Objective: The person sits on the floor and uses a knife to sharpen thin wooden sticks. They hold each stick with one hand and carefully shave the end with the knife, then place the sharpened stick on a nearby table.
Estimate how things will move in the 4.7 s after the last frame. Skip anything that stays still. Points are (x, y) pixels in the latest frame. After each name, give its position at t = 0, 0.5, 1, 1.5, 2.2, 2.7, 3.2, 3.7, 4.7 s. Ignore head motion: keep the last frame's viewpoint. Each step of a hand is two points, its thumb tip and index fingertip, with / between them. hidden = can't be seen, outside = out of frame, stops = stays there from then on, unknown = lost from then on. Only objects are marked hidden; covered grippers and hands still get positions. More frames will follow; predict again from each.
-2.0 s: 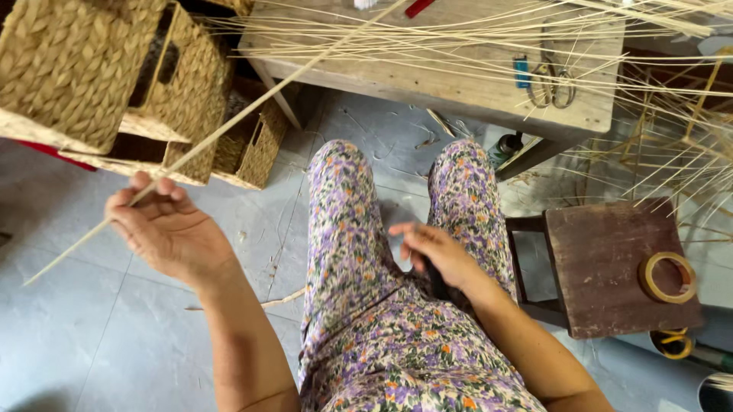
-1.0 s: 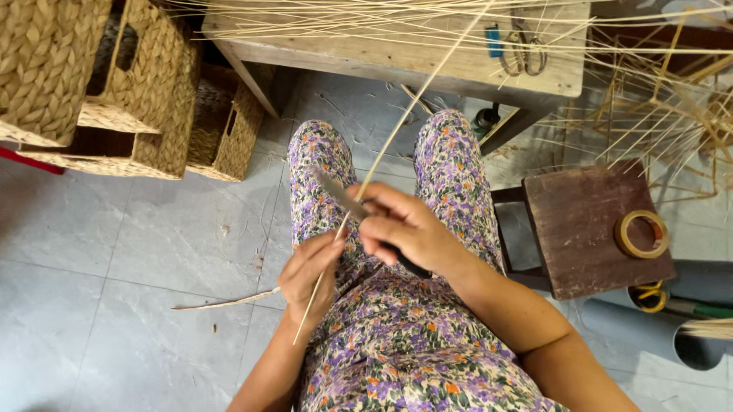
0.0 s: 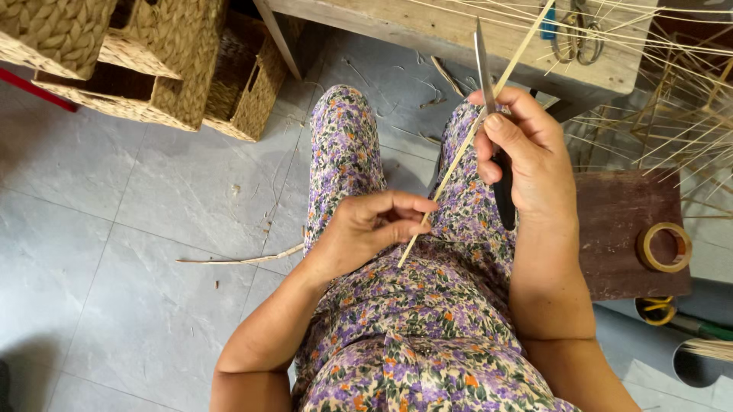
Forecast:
thin wooden stick: (475, 128) (462, 103) (488, 104) (497, 106) (491, 105) (488, 104) (485, 99) (480, 101) (493, 107)
black-handled knife: (493, 120) (448, 199) (437, 217) (447, 216) (453, 218) (454, 211) (456, 204) (459, 196) (449, 209)
left hand: (417, 226)/(430, 203) (425, 141)/(439, 109) (455, 129)/(474, 99) (454, 147)/(475, 117) (463, 151)/(480, 134) (464, 151)/(476, 136) (464, 145)/(475, 132) (461, 148)/(473, 139) (462, 142)/(466, 145)
right hand: (489, 115)/(473, 99) (448, 213)/(445, 166) (437, 233)/(442, 174) (444, 234)/(455, 177) (446, 234)/(463, 186) (448, 224)/(467, 186) (452, 217)/(470, 185) (452, 212)/(473, 184) (447, 220)/(448, 172)

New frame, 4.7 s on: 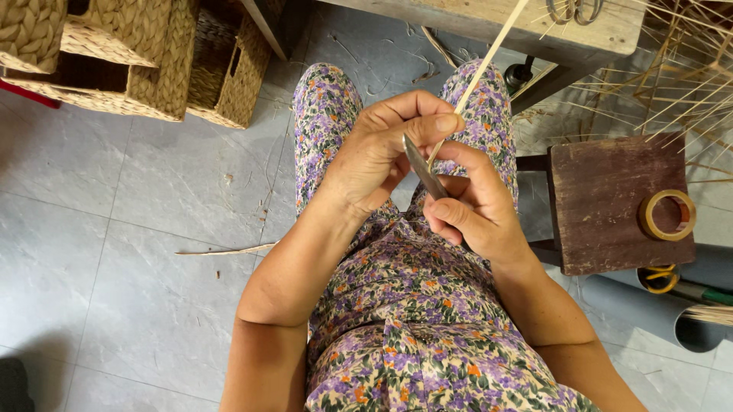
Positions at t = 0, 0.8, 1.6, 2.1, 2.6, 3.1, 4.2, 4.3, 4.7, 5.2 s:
thin wooden stick: (476, 78) (475, 74) (138, 210) (201, 231) (288, 206) (287, 213) (292, 249) (291, 250) (289, 250) (291, 244)
black-handled knife: (436, 191) (436, 182) (422, 200) (479, 169) (494, 149) (474, 175) (448, 200) stops
left hand: (445, 118)/(450, 121) (445, 118)/(450, 118) (304, 180)/(304, 178) (424, 165)/(428, 160) (441, 162)/(447, 137) (416, 153)/(420, 142) (408, 165)/(414, 147) (407, 165)/(415, 147) (406, 170)/(413, 145) (411, 168)/(420, 146)
right hand: (434, 202)/(433, 151) (426, 205)/(432, 151) (405, 211)/(389, 191) (454, 150)/(450, 147) (464, 149)/(454, 157) (495, 169)/(443, 131) (468, 191)/(440, 139) (467, 191)/(439, 139) (462, 193)/(440, 141) (469, 185)/(450, 151)

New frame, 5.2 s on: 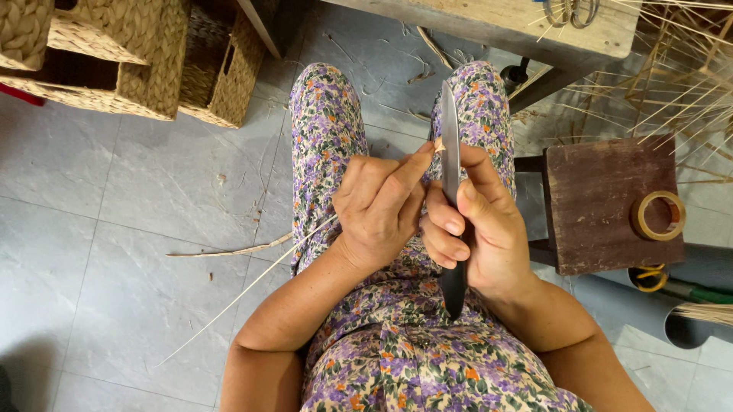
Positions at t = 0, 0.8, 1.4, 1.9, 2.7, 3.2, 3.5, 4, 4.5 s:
thin wooden stick: (293, 248) (297, 244) (299, 237) (326, 212) (400, 141) (395, 144) stops
black-handled knife: (451, 200) (451, 199) (444, 194) (434, 191) (423, 192) (428, 185) (410, 193) (413, 190) (425, 179)
left hand: (414, 171)/(425, 149) (410, 161)/(421, 144) (419, 150)/(417, 141) (400, 158)/(401, 145) (393, 157)/(398, 145) (383, 165)/(391, 153) (384, 160)/(386, 162) (382, 159)/(384, 157) (378, 167)/(384, 155)
right hand: (474, 188)/(455, 154) (473, 179)/(447, 151) (462, 167)/(442, 138) (446, 161)/(422, 141) (429, 159)/(407, 143) (432, 151)/(409, 130) (414, 162)/(395, 146) (413, 155)/(390, 143) (427, 146)/(409, 133)

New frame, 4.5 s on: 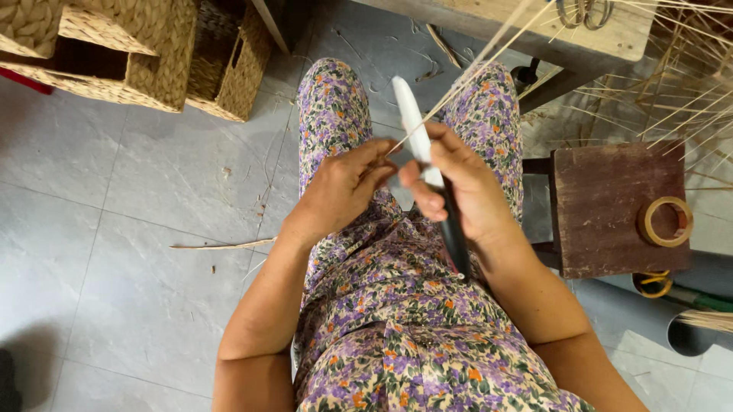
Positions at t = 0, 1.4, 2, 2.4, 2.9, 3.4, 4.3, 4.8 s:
thin wooden stick: (401, 143) (393, 140) (414, 112) (410, 112) (397, 101) (405, 95) (404, 75) (360, 41)
thin wooden strip: (493, 57) (498, 61) (486, 71) (485, 73) (487, 84) (459, 81) (450, 65) (507, 48)
black-handled knife: (433, 177) (428, 173) (408, 186) (406, 188) (409, 186) (420, 245) (458, 94) (490, 98)
left hand: (386, 164)/(392, 153) (373, 161)/(380, 158) (375, 156)/(380, 152) (374, 157)/(377, 151) (370, 152)/(376, 148) (379, 153)/(372, 136) (343, 182)/(345, 179) (324, 159)/(334, 154)
right hand: (437, 145)/(418, 131) (434, 141)/(413, 129) (407, 154)/(388, 143) (407, 155)/(386, 144) (408, 153)/(385, 138) (364, 205)/(351, 201) (458, 54)/(440, 49) (489, 68)/(478, 44)

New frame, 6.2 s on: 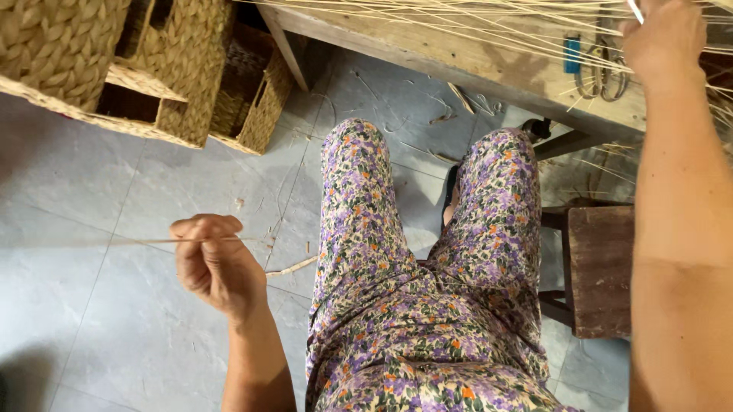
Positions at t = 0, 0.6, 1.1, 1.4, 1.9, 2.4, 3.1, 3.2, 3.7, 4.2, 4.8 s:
thin wooden stick: (126, 241) (189, 368) (433, 342) (326, 96) (210, 156) (261, 328) (418, 210) (408, 231) (415, 222) (430, 219) (430, 211)
black-handled knife: (637, 14) (451, 202) (431, 219) (418, 200) (456, 201) (578, 188) (460, 222) (476, 216) (641, 176) (605, 253) (608, 268)
left hand: (212, 240)/(214, 228) (340, 207)/(336, 201) (415, 216)/(421, 200) (362, 143)/(366, 117) (317, 210)/(309, 195) (401, 265)/(401, 260) (412, 235)/(429, 196) (415, 224)/(427, 211) (401, 235)/(410, 227) (417, 231)/(427, 222) (415, 224)/(424, 217)
right hand: (625, 16)/(641, 7) (419, 200)/(406, 180) (408, 204)/(417, 212) (382, 203)/(373, 189) (422, 203)/(417, 198) (540, 178)/(540, 170) (446, 222)/(443, 212) (451, 216)/(451, 207) (594, 156)/(597, 152) (594, 250)/(618, 237) (600, 208)/(620, 196)

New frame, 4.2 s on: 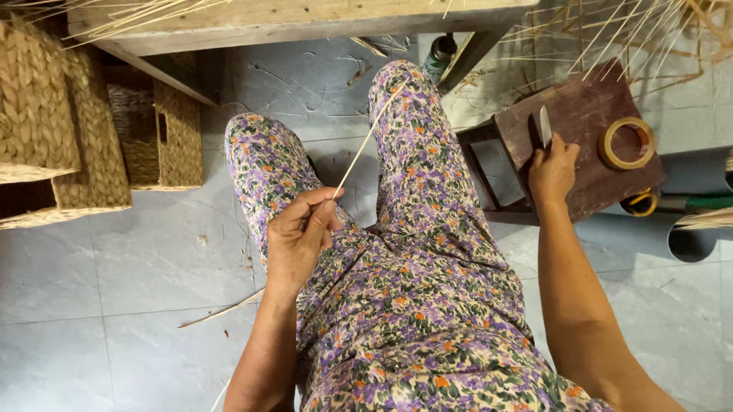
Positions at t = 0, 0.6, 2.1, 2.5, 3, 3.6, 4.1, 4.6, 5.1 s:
thin wooden stick: (339, 189) (340, 180) (334, 169) (326, 171) (322, 179) (324, 203) (327, 176) (323, 174) (328, 195)
black-handled knife: (547, 143) (555, 157) stops
metal scissors: hidden hidden outside outside (435, 161) (420, 166) (503, 138) (585, 142) (591, 146)
left hand: (330, 205)/(338, 193) (330, 199)/(337, 188) (327, 184)/(332, 176) (321, 182)/(328, 175) (318, 190)/(323, 179) (329, 203)/(333, 191) (316, 202)/(322, 184) (319, 190)/(324, 174) (329, 198)/(334, 183)
right hand: (537, 145)/(553, 123) (520, 102)/(533, 82) outside outside (435, 198)/(428, 147) (417, 199)/(415, 160) (484, 149)/(498, 130) (579, 158)/(602, 135) (552, 152)/(557, 147)

